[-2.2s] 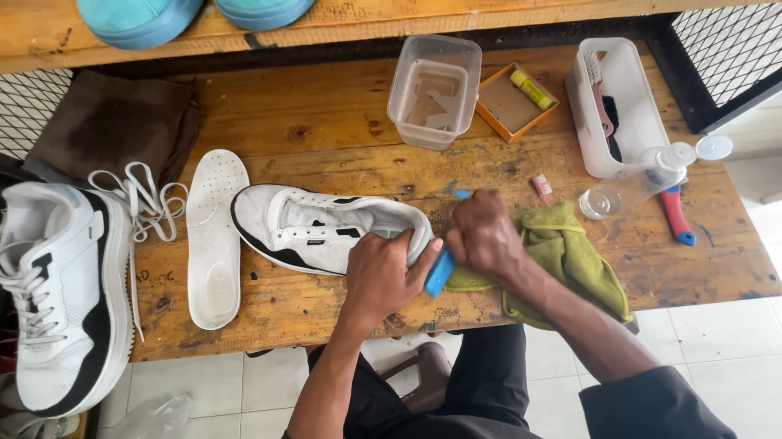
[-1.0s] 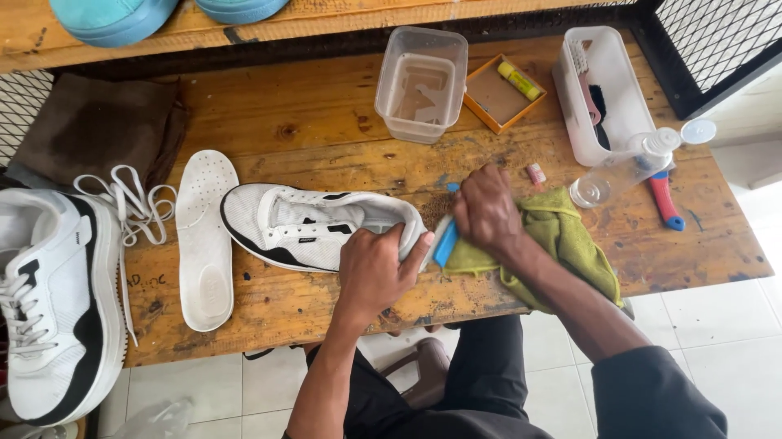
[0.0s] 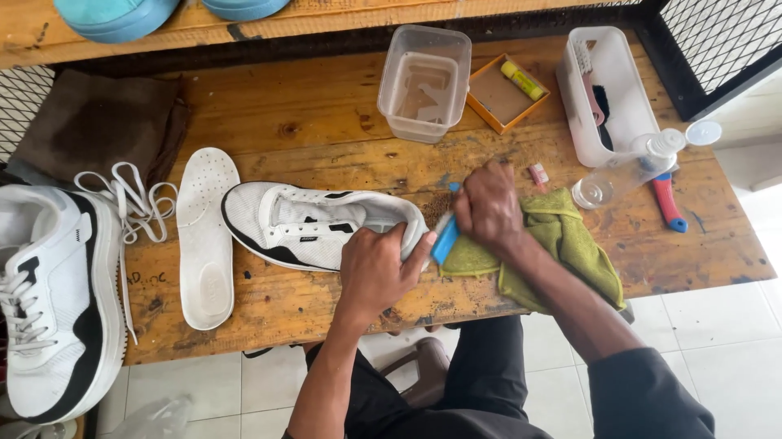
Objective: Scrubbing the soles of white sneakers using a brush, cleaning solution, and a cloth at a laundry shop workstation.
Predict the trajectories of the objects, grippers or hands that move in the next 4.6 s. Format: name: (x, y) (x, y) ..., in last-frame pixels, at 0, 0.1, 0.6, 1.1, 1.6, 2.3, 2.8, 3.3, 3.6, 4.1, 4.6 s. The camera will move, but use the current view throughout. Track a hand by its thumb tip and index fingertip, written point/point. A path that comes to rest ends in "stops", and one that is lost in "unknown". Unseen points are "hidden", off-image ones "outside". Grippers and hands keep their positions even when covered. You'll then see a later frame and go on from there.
blue and red scrub brush: (453, 226) (444, 249) (449, 237) (453, 232) (451, 234) (438, 264) (441, 258) (447, 240) (444, 247) (449, 243) (452, 232)
right hand: (458, 202)/(466, 214) (450, 208)/(460, 219) (452, 206)/(463, 216) (453, 211)/(463, 219) (455, 209)/(465, 225) (438, 226)/(451, 235) (445, 221)/(457, 232) (447, 209)/(461, 220) (447, 213)/(457, 221) (448, 215)/(458, 219) (451, 205)/(460, 213)

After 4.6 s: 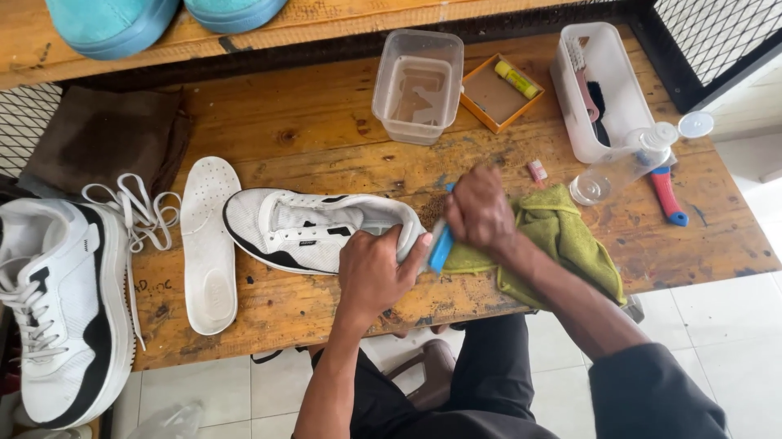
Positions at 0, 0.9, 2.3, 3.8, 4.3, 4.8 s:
blue and red scrub brush: (450, 234) (438, 262) (441, 258) (454, 223) (454, 242) (497, 253)
left hand: (428, 238)/(403, 258) (428, 237)/(405, 257) (427, 237)/(404, 256) (429, 237)/(404, 256) (427, 238)/(400, 255) (363, 204)/(345, 253)
right hand: (448, 207)/(458, 215) (441, 228)/(450, 232) (440, 222)/(452, 229) (451, 202)/(461, 211) (455, 211)/(470, 221) (489, 220)/(506, 241)

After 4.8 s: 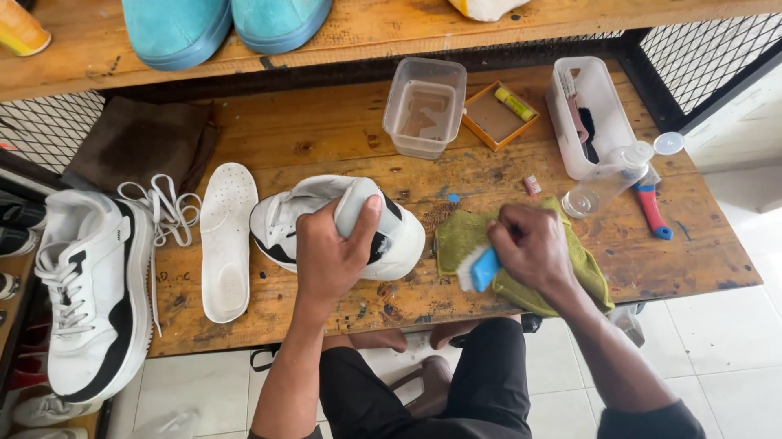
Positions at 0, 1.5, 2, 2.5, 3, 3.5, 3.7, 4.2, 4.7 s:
white and black unlaced sneaker: (336, 228) (356, 238) (320, 242) (344, 236) (368, 325) (396, 338) stops
blue and red scrub brush: (495, 256) (483, 229) (464, 248) (486, 257) (458, 313) (445, 261) (421, 313) (433, 239) (439, 267)
left hand: (375, 200)/(356, 245) (397, 206)/(382, 252) (221, 204)/(267, 191) (369, 242)/(314, 195) (361, 266)/(363, 248) (396, 259)/(393, 257) (396, 252)/(395, 252) (405, 252)/(403, 250) (405, 254)/(403, 250)
right hand: (488, 226)/(503, 245) (500, 197)/(500, 224) (472, 232)/(468, 266) (484, 226)/(504, 248) (439, 294)/(471, 295) (438, 232)/(465, 244) (414, 270)/(440, 280) (423, 225)/(447, 231) (428, 246)/(451, 253)

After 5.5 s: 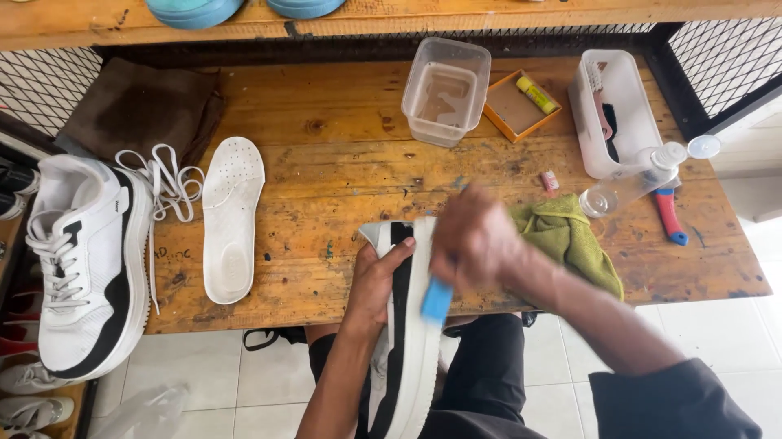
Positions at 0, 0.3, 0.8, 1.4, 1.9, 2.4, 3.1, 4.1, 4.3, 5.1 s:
blue and red scrub brush: (445, 279) (457, 267) (453, 234) (458, 233) (447, 305) (458, 238) (447, 223) (462, 223) (452, 277) (448, 320)
right hand: (439, 242)/(463, 251) (456, 231)/(475, 243) (444, 219)/(464, 230) (448, 223)/(471, 235) (439, 258)/(463, 270) (449, 222)/(472, 235) (432, 212)/(456, 218) (452, 211)/(477, 223) (435, 248)/(462, 257) (426, 279)/(454, 279)

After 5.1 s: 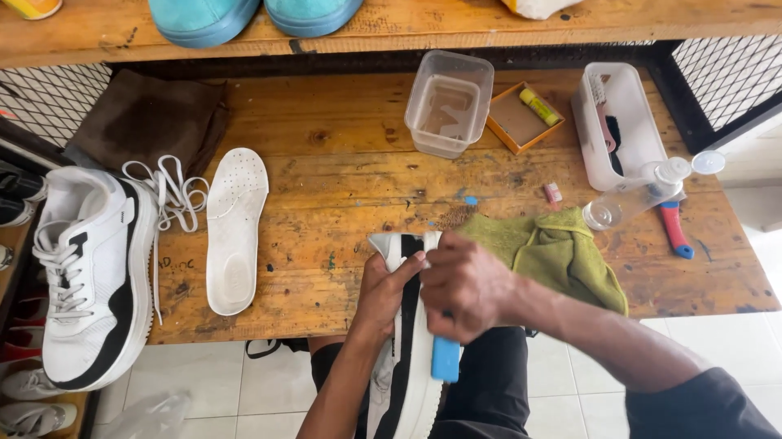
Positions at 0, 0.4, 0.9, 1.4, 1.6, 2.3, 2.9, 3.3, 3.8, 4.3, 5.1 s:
white and black unlaced sneaker: (406, 338) (407, 338) (407, 339) (410, 333) (413, 332) (412, 340) (421, 350) (419, 358) (421, 356) (419, 359) (376, 380)
blue and red scrub brush: (447, 333) (452, 329) (452, 332) (456, 297) (477, 217) (462, 347) (487, 273) (491, 256) (474, 303) (478, 212) (409, 216)
left hand: (423, 253)/(420, 251) (423, 254)/(420, 251) (423, 255)/(418, 253) (426, 252)/(422, 250) (425, 253)/(420, 251) (430, 266)/(427, 264) (425, 274)/(426, 269) (428, 280)/(428, 272) (436, 282)/(434, 272) (424, 298)/(427, 290) (384, 356)/(387, 337)
right hand: (425, 292)/(454, 291) (433, 287)/(460, 291) (430, 292)/(459, 296) (435, 272)/(462, 277) (464, 203)/(488, 216) (447, 306)/(470, 309) (475, 260)/(499, 267) (481, 242)/(506, 250) (465, 272)/(490, 279) (468, 178)/(484, 206) (409, 221)/(411, 199)

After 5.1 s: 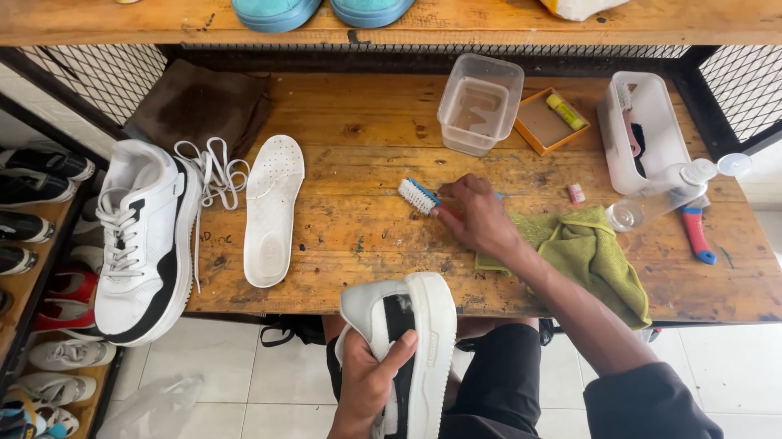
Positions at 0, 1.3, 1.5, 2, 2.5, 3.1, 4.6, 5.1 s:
white and black unlaced sneaker: (403, 354) (399, 362) (402, 362) (407, 363) (442, 340) (439, 340) (434, 319) (406, 303)
green cloth: (574, 259) (574, 259) (578, 254) (604, 235) (594, 273) (537, 266) (558, 266) (506, 300)
left hand: (412, 331)/(414, 316) (378, 344)/(371, 312) (383, 342)/(377, 309) (391, 337)/(384, 302) (429, 315)/(438, 291) (433, 306)/(436, 280) (393, 283)/(404, 263) (361, 282)/(390, 263)
right hand: (436, 214)/(439, 193) (590, 287)/(629, 244) (588, 282)/(584, 248) (641, 205)/(659, 202) (574, 264)/(579, 285) (473, 326)/(451, 286) (512, 316)/(498, 286) (469, 387)/(444, 360)

